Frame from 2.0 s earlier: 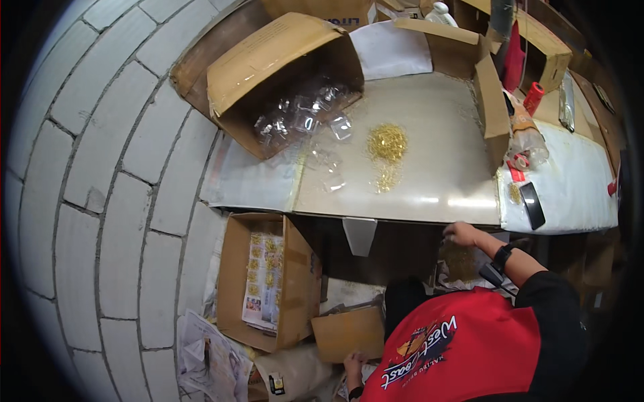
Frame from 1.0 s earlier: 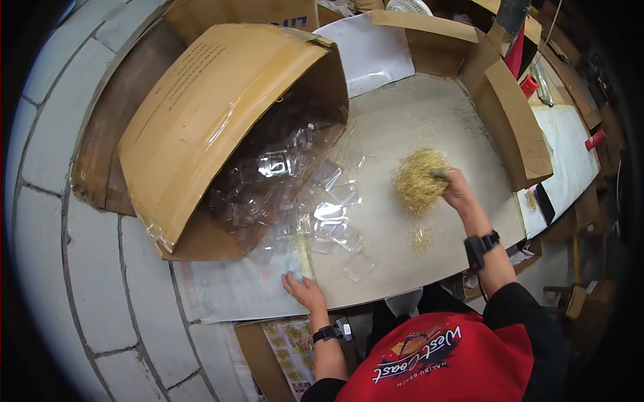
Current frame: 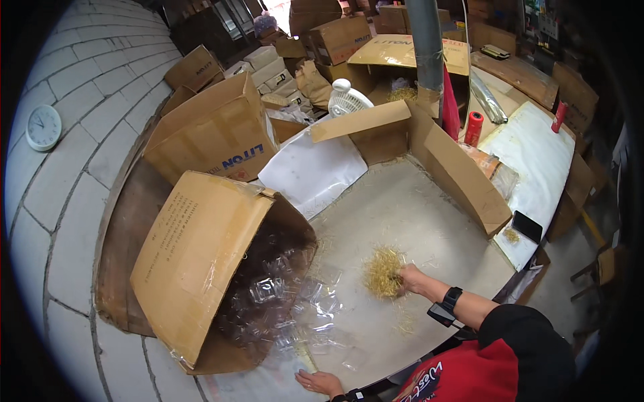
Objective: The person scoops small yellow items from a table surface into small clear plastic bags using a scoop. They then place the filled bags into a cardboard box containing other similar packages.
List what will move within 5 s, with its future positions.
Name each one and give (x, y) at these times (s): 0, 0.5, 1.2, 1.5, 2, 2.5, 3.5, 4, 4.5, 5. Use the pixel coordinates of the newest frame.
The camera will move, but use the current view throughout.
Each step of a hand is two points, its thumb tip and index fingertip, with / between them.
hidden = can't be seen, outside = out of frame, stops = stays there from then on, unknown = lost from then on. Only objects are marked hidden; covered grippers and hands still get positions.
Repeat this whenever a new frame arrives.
bunch of gold pins: (383, 272) (435, 261) (425, 240) (373, 255) (354, 258) (369, 241) (401, 212) (385, 300) (407, 275) (431, 255)
right hand: (391, 274)/(387, 272) (447, 254)/(438, 250) (435, 237)/(427, 234) (383, 252)/(378, 249) (358, 256)/(353, 254) (375, 246)/(371, 245) (411, 219)/(407, 215) (393, 297)/(392, 299) (418, 270)/(418, 274) (440, 252)/(441, 255)

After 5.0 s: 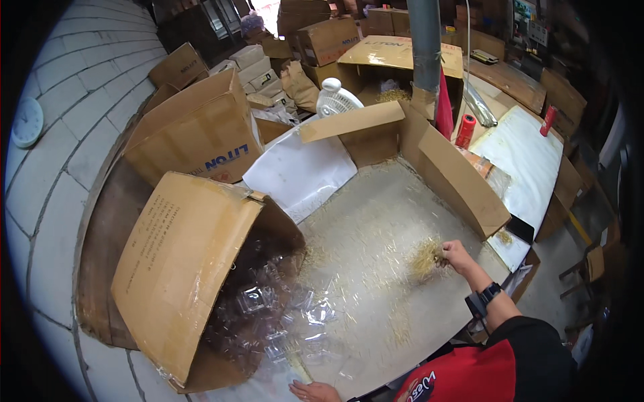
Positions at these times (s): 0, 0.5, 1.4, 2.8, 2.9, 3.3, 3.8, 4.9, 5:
bunch of gold pins: (427, 258) (432, 254) (401, 215) (306, 246) (321, 232) (394, 191) (408, 206) (426, 252) (427, 254)
right hand: (436, 256)/(437, 259) (438, 245)/(440, 250) (407, 215)/(414, 222) (315, 239)/(323, 244) (324, 229)/(332, 234) (390, 190)/(396, 197) (413, 202)/(417, 208) (435, 245)/(441, 250) (434, 246)/(440, 250)

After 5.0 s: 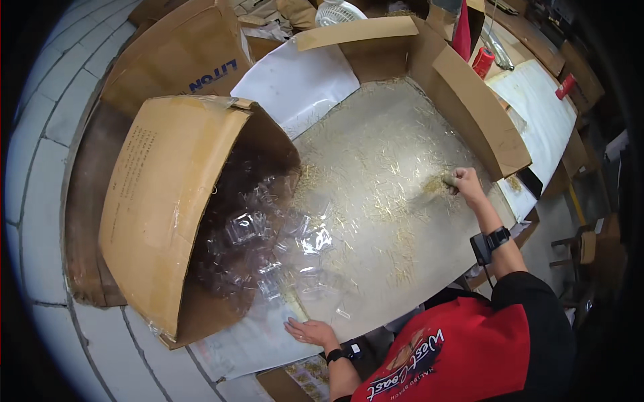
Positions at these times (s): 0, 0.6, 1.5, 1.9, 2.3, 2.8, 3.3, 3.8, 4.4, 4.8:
bunch of gold pins: (436, 185) (374, 253) (380, 255) (405, 218) (434, 194) (443, 193) (434, 195) (427, 231) (391, 306) (391, 306)
small clear plastic tray: hidden hidden hidden hidden (318, 194) (337, 236) (343, 290) (351, 331) (394, 349) (410, 333)
left hand: (306, 324)/(289, 321) (306, 326)/(290, 321) (306, 318)/(296, 310) (325, 201)/(305, 188) (327, 196)/(305, 177) (316, 230)/(320, 218) (327, 300)/(338, 279) (332, 330)/(347, 319) (386, 344)/(390, 340) (400, 328)/(406, 320)
right hand: (444, 177)/(450, 183) (375, 242)/(386, 245) (383, 253)/(389, 254) (420, 217)/(420, 217) (440, 192)/(440, 193) (444, 183)/(442, 186) (440, 191)/(436, 195) (441, 226)/(437, 227) (404, 288)/(401, 283) (400, 291)/(395, 285)

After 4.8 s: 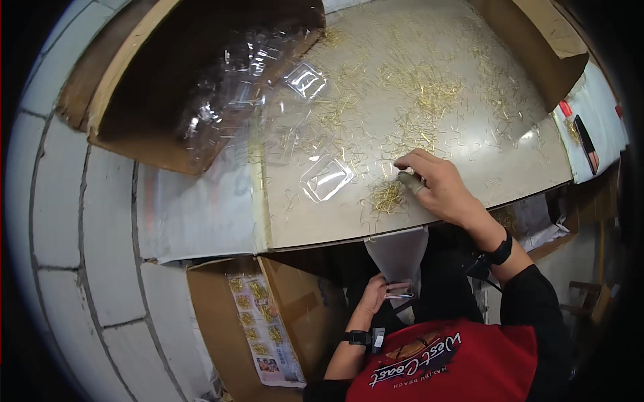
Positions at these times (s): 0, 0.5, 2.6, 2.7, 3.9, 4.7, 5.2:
bunch of gold pins: (386, 197) (381, 182) hidden hidden hidden hidden hidden
small clear plastic tray: (399, 291) (404, 275) (400, 292) (400, 293) (396, 310) (393, 305) (359, 293)
left hand: (388, 277)/(400, 271) (387, 261)/(395, 256) (384, 275)/(400, 275) (384, 278)/(400, 278) (391, 299)/(397, 289) (372, 286)/(393, 281) (337, 289)/(353, 281)
right hand: (407, 180)/(401, 166) (393, 163)/(390, 160) (411, 288)/(412, 281) (411, 289)/(413, 282) (400, 296)/(397, 288) (404, 305)/(397, 297) (545, 175)/(551, 163)

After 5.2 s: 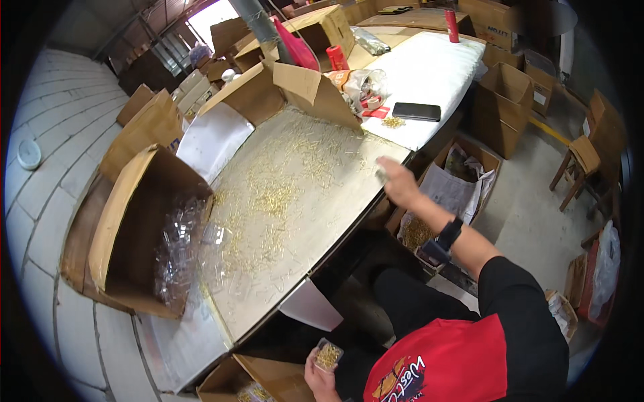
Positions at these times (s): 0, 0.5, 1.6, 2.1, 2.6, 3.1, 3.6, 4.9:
small clear plastic tray: (327, 355) (327, 352) (352, 331) (356, 325) (355, 324) (351, 341) (333, 340) (328, 341)
left hand: (306, 359)/(316, 349) (312, 354)/(318, 343) (330, 329)/(340, 323) (333, 322)/(346, 315) (331, 322)/(346, 314) (339, 338)/(345, 331) (315, 336)/(326, 327) (309, 340)/(316, 329)
right hand: (377, 177)/(377, 165) (365, 161)/(367, 150) (282, 277)/(276, 252) (275, 276)/(268, 260) (351, 306)/(333, 305) (349, 328)/(337, 321) (348, 341)/(324, 329) (339, 351)/(319, 340)

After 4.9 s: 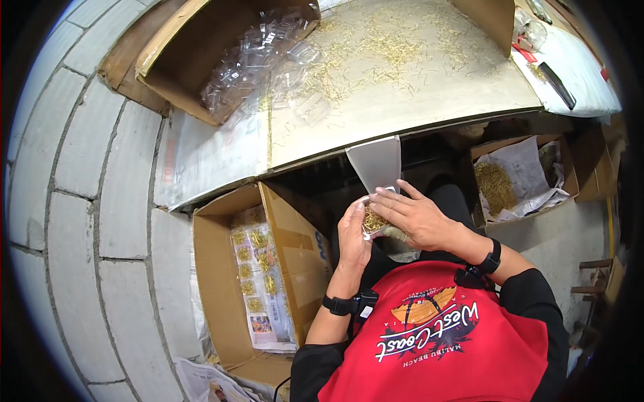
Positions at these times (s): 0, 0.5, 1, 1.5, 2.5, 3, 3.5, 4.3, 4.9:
small clear plastic tray: (377, 216) (378, 220) (378, 211) (372, 209) (384, 220) (372, 214) (286, 243) hidden hidden
left hand: (357, 203)/(370, 196) (363, 206)/(376, 198) (360, 204)/(370, 195) (355, 201)/(364, 192) (368, 207)/(380, 203) (355, 204)/(367, 196) (258, 243)/(275, 230) (273, 313)/(272, 311) (261, 183)/(261, 181)
right hand: (384, 234)/(373, 209) (392, 221)/(379, 205) (407, 208)/(396, 186) (387, 220)/(381, 182) (396, 213)/(386, 195) (392, 227)/(377, 198) (355, 219)/(334, 190) (357, 214)/(335, 202) (351, 137)/(347, 117)

